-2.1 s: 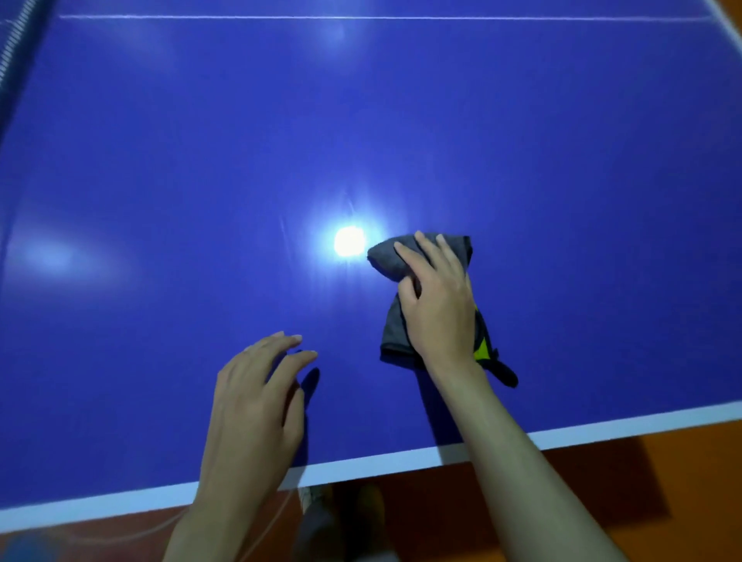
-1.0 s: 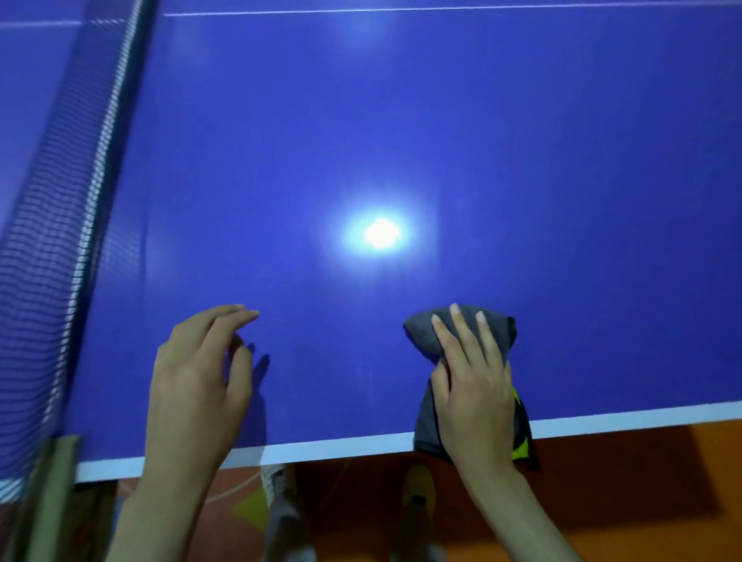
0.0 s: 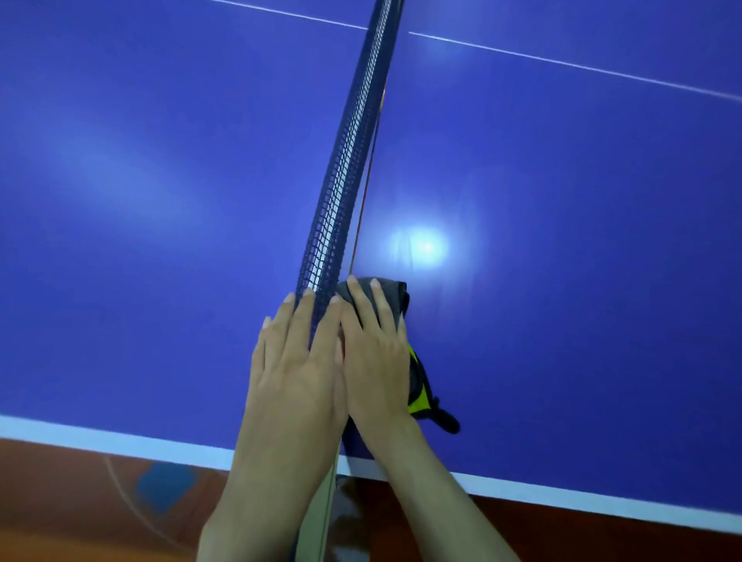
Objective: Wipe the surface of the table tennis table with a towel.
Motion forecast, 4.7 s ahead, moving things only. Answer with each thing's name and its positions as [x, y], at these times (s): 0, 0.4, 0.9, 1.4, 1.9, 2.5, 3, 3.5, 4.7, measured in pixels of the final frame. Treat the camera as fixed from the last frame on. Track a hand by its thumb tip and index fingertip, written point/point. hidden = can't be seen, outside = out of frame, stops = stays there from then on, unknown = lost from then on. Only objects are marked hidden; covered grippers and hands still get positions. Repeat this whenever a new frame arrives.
grey and green towel: [376, 348] [433, 352] [649, 367] outside [637, 287] [400, 260] [431, 229] [606, 246] [647, 204]
left hand: [325, 351]/[324, 305] [390, 344]/[390, 301] [553, 331]/[544, 303] [622, 319]/[608, 294] [517, 283]/[503, 262] [338, 253]/[338, 229] [361, 232]/[362, 217] [534, 234]/[532, 229] [548, 214]/[534, 198]
right hand: [338, 331]/[343, 295] [413, 334]/[408, 293] [625, 343]/[623, 306] [734, 316]/[729, 283] [621, 268]/[618, 237] [375, 243]/[377, 209] [412, 210]/[405, 181] [590, 225]/[586, 196] [632, 184]/[632, 158]

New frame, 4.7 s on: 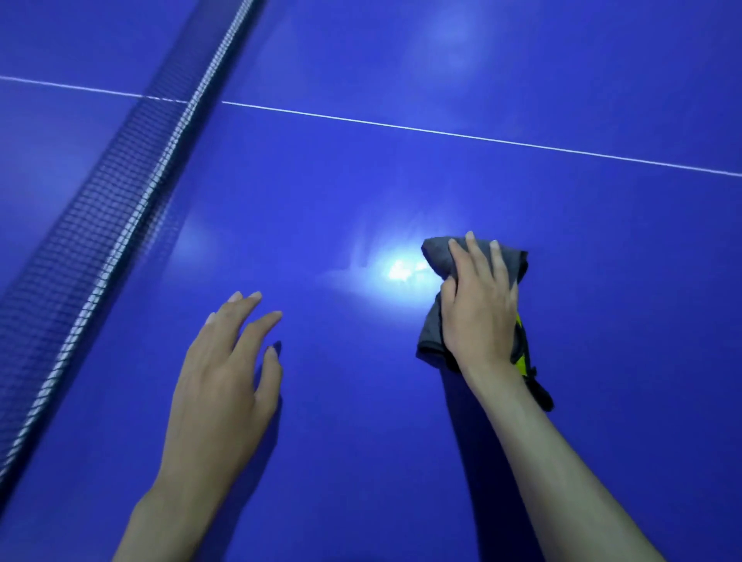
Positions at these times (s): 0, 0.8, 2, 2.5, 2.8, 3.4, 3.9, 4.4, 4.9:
grey and green towel: [475, 306] [180, 253] [614, 295] [606, 201] [544, 184] [330, 153] [232, 171] [159, 293] [83, 526]
left hand: [270, 351]/[273, 322] [62, 302]/[57, 258] [418, 288]/[427, 256] [401, 254]/[407, 232] [352, 238]/[359, 214] [131, 210]/[141, 190] [95, 271]/[81, 217] [12, 347]/outside outside
right hand: [456, 281]/[459, 247] [154, 233]/[162, 202] [597, 266]/[591, 236] [599, 178]/[592, 154] [537, 163]/[534, 138] [313, 131]/[316, 108] [211, 150]/[204, 125] [139, 277]/[126, 242] [57, 519]/[25, 478]

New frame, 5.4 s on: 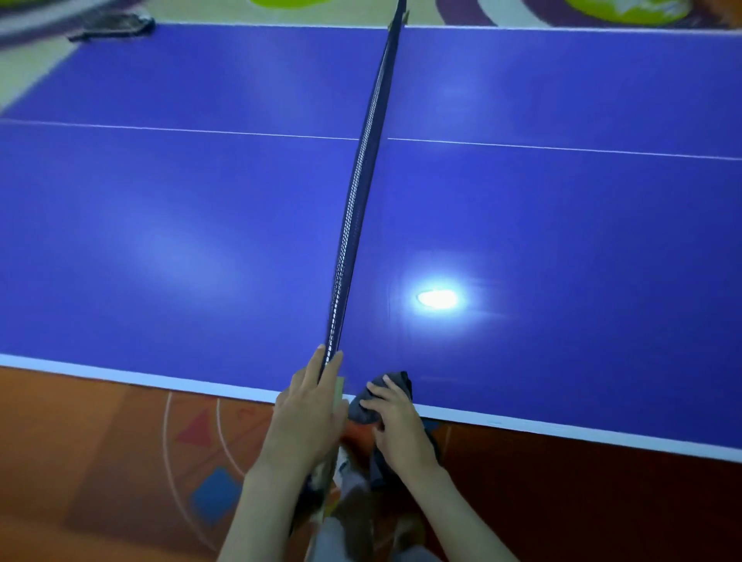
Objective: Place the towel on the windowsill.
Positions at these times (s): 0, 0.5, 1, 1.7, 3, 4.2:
grey and green towel: [390, 423] [402, 426] [258, 371] outside outside outside
left hand: [345, 388]/[337, 345] [324, 394]/[326, 347] [210, 356]/[215, 329] outside outside outside
right hand: [374, 421]/[361, 405] [405, 414]/[386, 382] [269, 351]/[216, 284] outside outside outside

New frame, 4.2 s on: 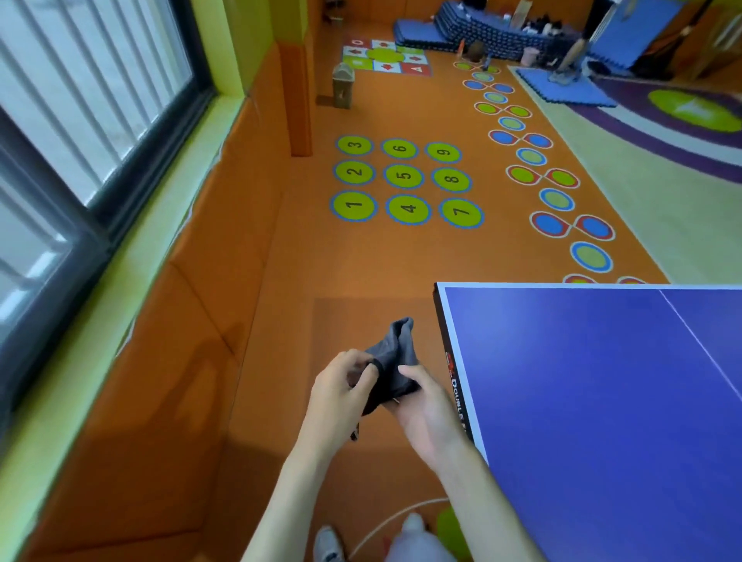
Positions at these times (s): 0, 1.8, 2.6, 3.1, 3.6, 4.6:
grey and green towel: [387, 365] [333, 188] [314, 140] [314, 118] [277, 95] [252, 82]
left hand: [369, 366]/[379, 369] [338, 191]/[330, 192] [308, 132]/[310, 129] [316, 111]/[312, 107] [267, 92]/[265, 88] [224, 81]/[218, 76]

